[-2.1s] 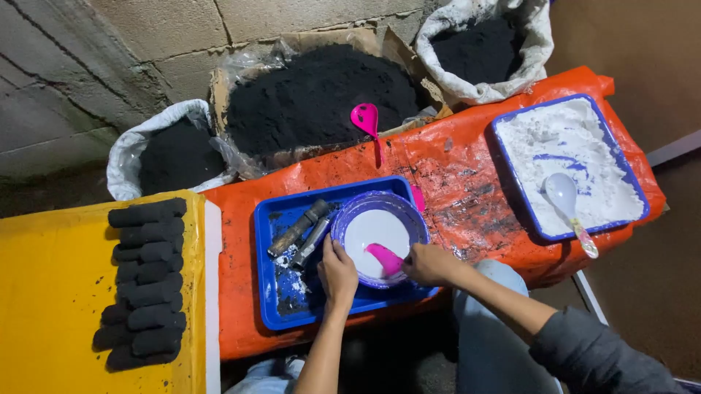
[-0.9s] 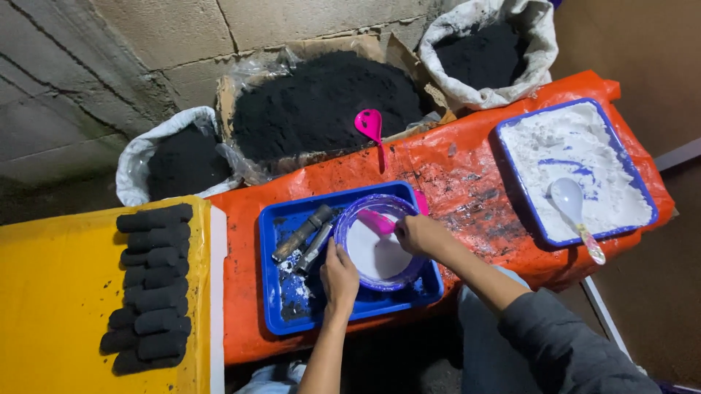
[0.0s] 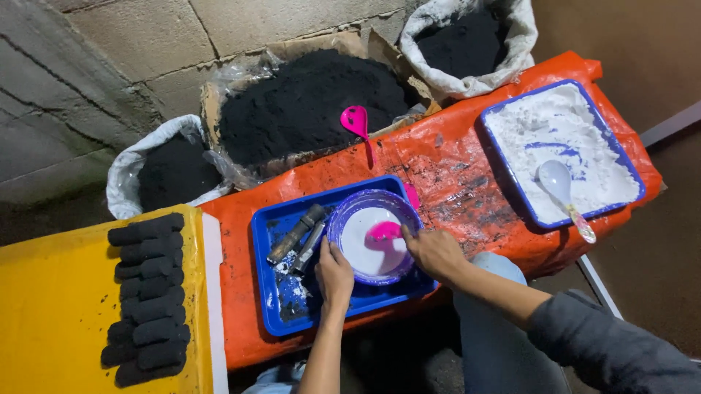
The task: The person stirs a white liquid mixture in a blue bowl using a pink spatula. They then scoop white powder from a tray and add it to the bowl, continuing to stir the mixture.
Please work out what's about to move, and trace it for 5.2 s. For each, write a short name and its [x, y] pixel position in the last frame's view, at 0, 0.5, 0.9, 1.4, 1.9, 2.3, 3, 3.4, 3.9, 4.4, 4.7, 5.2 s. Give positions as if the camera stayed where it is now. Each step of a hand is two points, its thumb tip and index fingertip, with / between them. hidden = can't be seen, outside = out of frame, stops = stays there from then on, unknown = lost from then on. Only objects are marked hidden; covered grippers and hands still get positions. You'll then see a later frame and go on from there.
pink plastic spatula: [388, 231] [370, 245] [394, 254] [387, 218] [400, 266] [383, 247] [400, 253] [370, 237] [399, 236] [370, 239] [381, 217] [381, 261]
right hand: [419, 246]/[405, 227] [391, 251]/[400, 252] [429, 264]/[414, 250] [409, 235]/[405, 224] [433, 277]/[425, 269] [418, 260]/[400, 241] [427, 266]/[423, 259] [401, 257]/[389, 238] [417, 246]/[420, 250] [398, 256]/[388, 238] [403, 228]/[402, 220] [410, 275]/[398, 257]

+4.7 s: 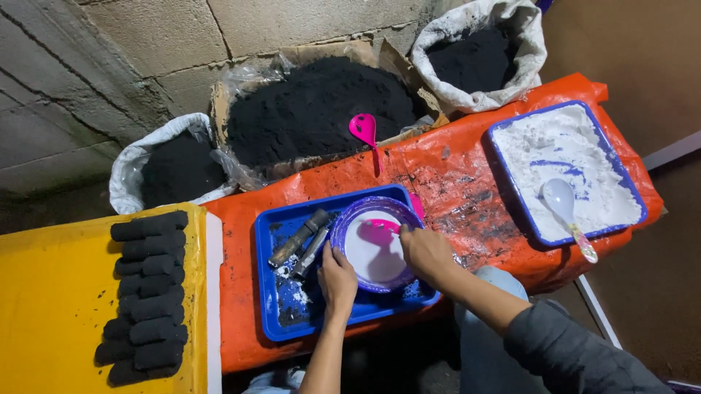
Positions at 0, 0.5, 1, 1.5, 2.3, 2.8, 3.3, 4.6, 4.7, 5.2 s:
pink plastic spatula: [386, 227] [383, 270] [389, 228] [382, 268] [412, 236] [376, 228] [398, 268] [366, 243] [368, 236] [410, 257]
right hand: [408, 239]/[406, 231] [412, 286]/[401, 267] [409, 244]/[405, 240] [413, 287]/[403, 270] [429, 254]/[432, 259] [394, 239]/[399, 242] [436, 277]/[420, 266] [396, 262]/[378, 243] [399, 253]/[382, 234] [437, 274]/[430, 262]

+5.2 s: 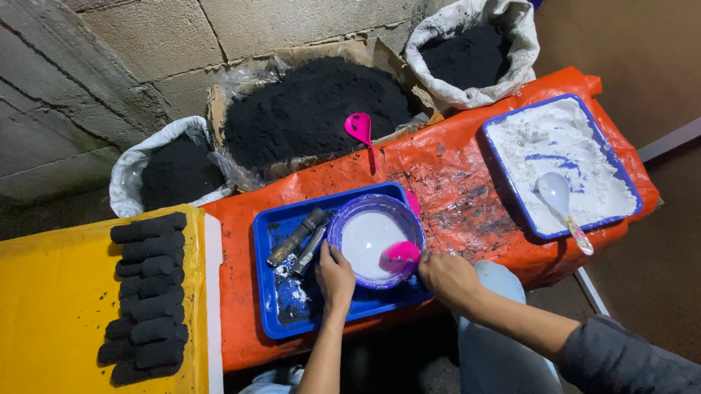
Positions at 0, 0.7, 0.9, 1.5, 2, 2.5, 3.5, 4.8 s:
pink plastic spatula: [405, 253] [375, 227] [395, 229] [394, 221] [394, 229] [369, 247] [392, 213] [361, 236]
right hand: [432, 268]/[426, 256] [403, 241]/[403, 229] [414, 244]/[418, 242] [416, 240]/[423, 237] [413, 246]/[416, 250] [376, 256]/[381, 263] [412, 241]/[410, 236] [380, 263]/[390, 262]

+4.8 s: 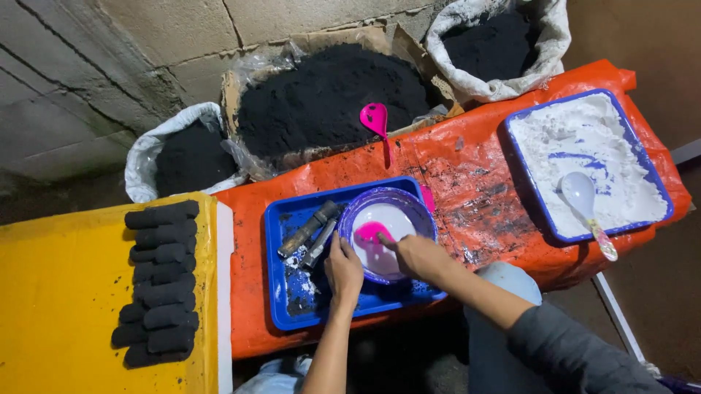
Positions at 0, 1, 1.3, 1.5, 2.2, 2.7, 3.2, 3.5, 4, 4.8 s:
pink plastic spatula: [375, 232] [380, 221] [392, 249] [406, 267] [376, 231] [416, 255] [382, 232] [396, 218] [391, 265] [417, 222]
right hand: [393, 261]/[403, 260] [401, 245]/[402, 242] [419, 258]/[419, 262] [431, 272]/[431, 269] [399, 252]/[384, 231] [444, 274]/[428, 272] [404, 259]/[387, 235] [416, 233]/[412, 229] [423, 293]/[408, 279] [430, 242]/[434, 229]

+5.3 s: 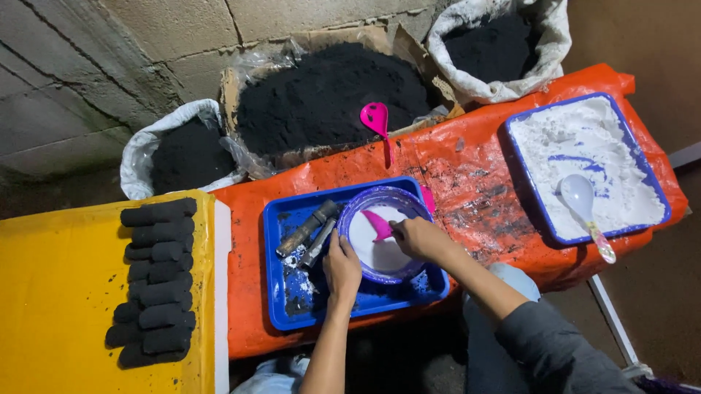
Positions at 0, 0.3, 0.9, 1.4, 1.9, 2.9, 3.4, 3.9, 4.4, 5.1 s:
pink plastic spatula: [380, 225] [383, 259] [392, 220] [402, 263] [392, 216] [385, 235] [409, 228] [382, 263] [388, 218] [375, 254]
right hand: [396, 238]/[398, 241] [416, 270]/[404, 261] [417, 240]/[401, 226] [432, 277]/[415, 266] [414, 235]/[402, 220] [416, 250]/[406, 247] [423, 244]/[420, 243] [409, 281]/[400, 279] [416, 240]/[400, 219] [402, 275]/[387, 252]

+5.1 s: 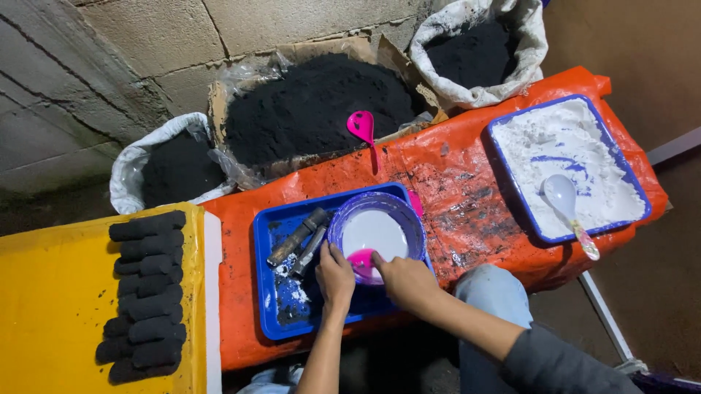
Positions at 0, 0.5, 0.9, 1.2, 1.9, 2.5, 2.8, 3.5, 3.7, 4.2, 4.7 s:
pink plastic spatula: [365, 259] [389, 233] [400, 266] [376, 264] [381, 222] [388, 263] [377, 250] [396, 235] [410, 254] [380, 234] [385, 234]
right hand: [392, 279]/[376, 257] [413, 248]/[399, 238] [431, 276]/[411, 260] [412, 281]/[386, 259] [404, 233]/[395, 219] [423, 284]/[399, 258] [405, 266]/[399, 250] [417, 249]/[420, 243] [442, 271]/[440, 258] [400, 252]/[408, 254] [413, 252]/[412, 249]

